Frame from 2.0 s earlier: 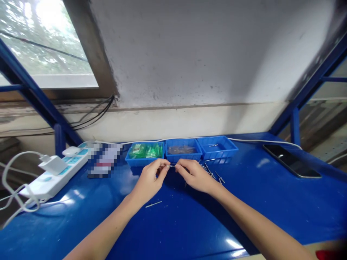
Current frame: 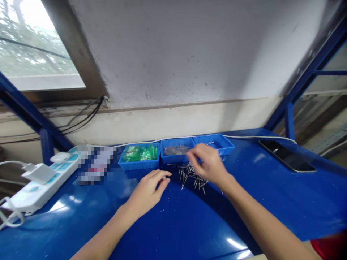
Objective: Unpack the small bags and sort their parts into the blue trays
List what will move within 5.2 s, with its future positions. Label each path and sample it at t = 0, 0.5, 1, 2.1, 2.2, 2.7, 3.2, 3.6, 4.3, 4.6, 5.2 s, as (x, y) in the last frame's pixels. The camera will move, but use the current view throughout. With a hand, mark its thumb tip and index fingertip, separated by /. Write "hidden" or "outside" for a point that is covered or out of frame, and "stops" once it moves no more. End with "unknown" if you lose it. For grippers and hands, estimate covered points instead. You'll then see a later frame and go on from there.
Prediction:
silver rivet: hidden (172, 175) (170, 169) (180, 156) (198, 140) hidden hidden hidden hidden hidden hidden
silver rivet: hidden hidden hidden hidden (168, 167) (173, 169) (173, 170) (196, 141) hidden hidden hidden
silver rivet: hidden hidden hidden hidden hidden hidden hidden (184, 179) (174, 171) (173, 170) hidden
left hand: (166, 179)/(172, 176) (170, 177)/(173, 176) (167, 171)/(168, 169) (167, 169)/(167, 170) (167, 171)/(165, 165) (166, 171)/(167, 175) (165, 171)/(167, 177) (184, 184)/(178, 178) (168, 171)/(169, 176) (168, 171)/(168, 172) (177, 182)/(176, 181)
right hand: (189, 154)/(189, 159) (191, 150)/(190, 149) (174, 175)/(172, 175) (186, 156)/(187, 159) (202, 142)/(202, 146) (175, 169)/(174, 166) (173, 172)/(175, 171) (201, 142)/(201, 145) (178, 173)/(176, 172) (177, 169)/(177, 171) (206, 140)/(210, 135)

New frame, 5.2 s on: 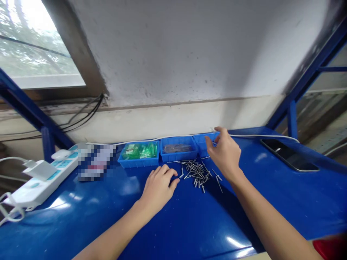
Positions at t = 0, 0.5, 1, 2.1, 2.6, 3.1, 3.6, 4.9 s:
blue tray with rivets: (205, 144) (205, 144) (205, 144) (205, 144) (205, 144) (205, 144) (205, 144) (213, 139)
pile of silver rivets: (197, 173) (197, 173) (197, 173) (195, 173) (192, 179) (190, 183) (169, 183) (181, 189)
silver rivet: (181, 176) (169, 173) (168, 169) hidden hidden hidden hidden hidden
left hand: (176, 180)/(175, 179) (161, 170)/(164, 175) (166, 170)/(166, 172) (174, 174)/(178, 168) (172, 174)/(174, 174) (173, 179)/(173, 182) (164, 184)/(168, 184) (169, 191)/(171, 194)
right hand: (206, 138)/(209, 133) (175, 174)/(172, 174) (173, 169)/(173, 170) (198, 170)/(197, 159) (191, 174)/(195, 169) (183, 186)/(184, 170) (165, 186)/(165, 172) (178, 159)/(182, 146)

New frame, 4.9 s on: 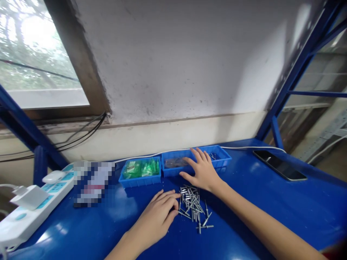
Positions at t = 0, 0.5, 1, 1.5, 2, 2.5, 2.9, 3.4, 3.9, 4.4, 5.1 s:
blue tray with brownish parts: (177, 162) (180, 167) stops
blue tray with rivets: (215, 156) (215, 157) (214, 164) stops
silver rivet: hidden hidden (177, 198) (172, 197) (173, 192) (175, 191) hidden hidden hidden hidden hidden
silver rivet: hidden hidden hidden hidden hidden hidden (168, 204) (173, 199) (174, 195) hidden hidden
left hand: (176, 212)/(178, 216) (180, 217)/(183, 221) (170, 196)/(170, 202) (167, 194)/(167, 203) (169, 198)/(171, 192) (170, 198)/(169, 202) (162, 205)/(162, 209) (169, 199)/(168, 196) (168, 197)/(169, 202) (165, 200)/(166, 201) (169, 198)/(171, 202)
right hand: (183, 176)/(185, 162) (192, 173)/(192, 164) (188, 181)/(186, 170) (179, 198)/(179, 197) (179, 194)/(180, 195) (184, 186)/(184, 187) (208, 158)/(207, 156) (178, 198)/(179, 199) (179, 195)/(179, 195) (201, 162)/(204, 156) (177, 200)/(177, 198)

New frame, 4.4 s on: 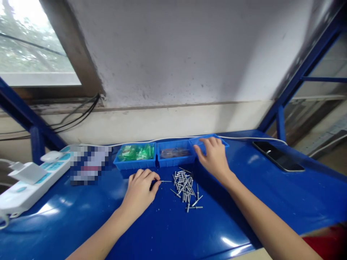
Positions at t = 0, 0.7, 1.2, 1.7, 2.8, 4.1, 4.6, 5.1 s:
silver rivet: (165, 181) (166, 179) (198, 141) hidden hidden hidden hidden hidden
silver rivet: hidden hidden hidden (165, 189) (174, 171) hidden hidden hidden
left hand: (159, 181)/(160, 182) (162, 178)/(163, 183) (173, 197)/(175, 195) (161, 189)/(165, 194) (171, 179)/(168, 184) (165, 172)/(165, 180) (163, 182)/(163, 184) (162, 175)/(163, 181)
right hand: (197, 147)/(200, 141) (169, 181)/(169, 179) (200, 144)/(201, 141) (166, 191)/(163, 180) (181, 166)/(182, 169) (172, 178)/(173, 174) (207, 140)/(208, 140) (173, 178)/(172, 176)

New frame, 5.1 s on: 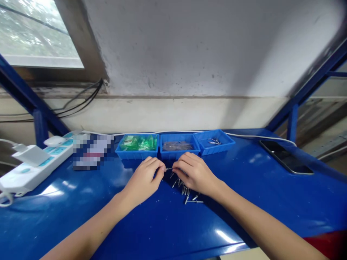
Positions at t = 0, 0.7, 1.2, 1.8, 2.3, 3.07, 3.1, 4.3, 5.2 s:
silver rivet: hidden hidden (176, 180) (169, 168) (170, 168) hidden hidden hidden hidden
silver rivet: hidden hidden hidden hidden hidden hidden hidden (169, 171) (197, 138)
left hand: (164, 166)/(165, 173) (166, 167)/(166, 174) (173, 182)/(172, 182) (162, 165)/(166, 164) (166, 166)/(167, 173) (165, 165)/(164, 172) (165, 165)/(164, 172) (164, 169)/(167, 168) (174, 179)/(176, 178)
right hand: (175, 171)/(173, 169) (176, 172)/(174, 168) (209, 138)/(210, 131) (176, 169)/(175, 169) (175, 170)/(175, 169) (177, 169)/(175, 167) (177, 169)/(175, 168) (176, 170)/(175, 166) (200, 145)/(201, 147)

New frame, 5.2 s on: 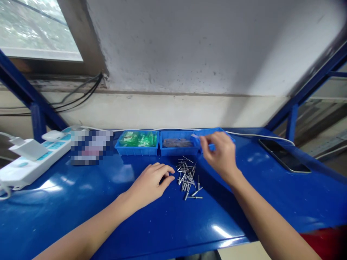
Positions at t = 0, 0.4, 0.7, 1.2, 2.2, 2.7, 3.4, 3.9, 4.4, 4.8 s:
silver rivet: hidden (178, 173) (168, 162) (170, 165) hidden hidden hidden hidden hidden hidden
silver rivet: hidden hidden hidden hidden (173, 172) (168, 165) (172, 164) hidden hidden hidden
silver rivet: hidden hidden hidden hidden hidden hidden hidden (173, 176) (169, 166) (169, 165)
left hand: (173, 176)/(174, 175) (176, 177)/(177, 180) (161, 163)/(163, 166) (165, 165)/(166, 167) (167, 175)/(168, 172) (162, 164)/(163, 170) (167, 166)/(168, 170) (170, 175)/(171, 176) (165, 164)/(165, 172) (164, 161)/(165, 171)
right hand: (199, 142)/(200, 145) (192, 145)/(193, 140) (175, 165)/(174, 163) (175, 165)/(175, 166) (180, 159)/(177, 156) (175, 165)/(174, 166) (179, 163)/(179, 164) (194, 144)/(194, 138) (175, 166)/(173, 167) (174, 168)/(176, 168)

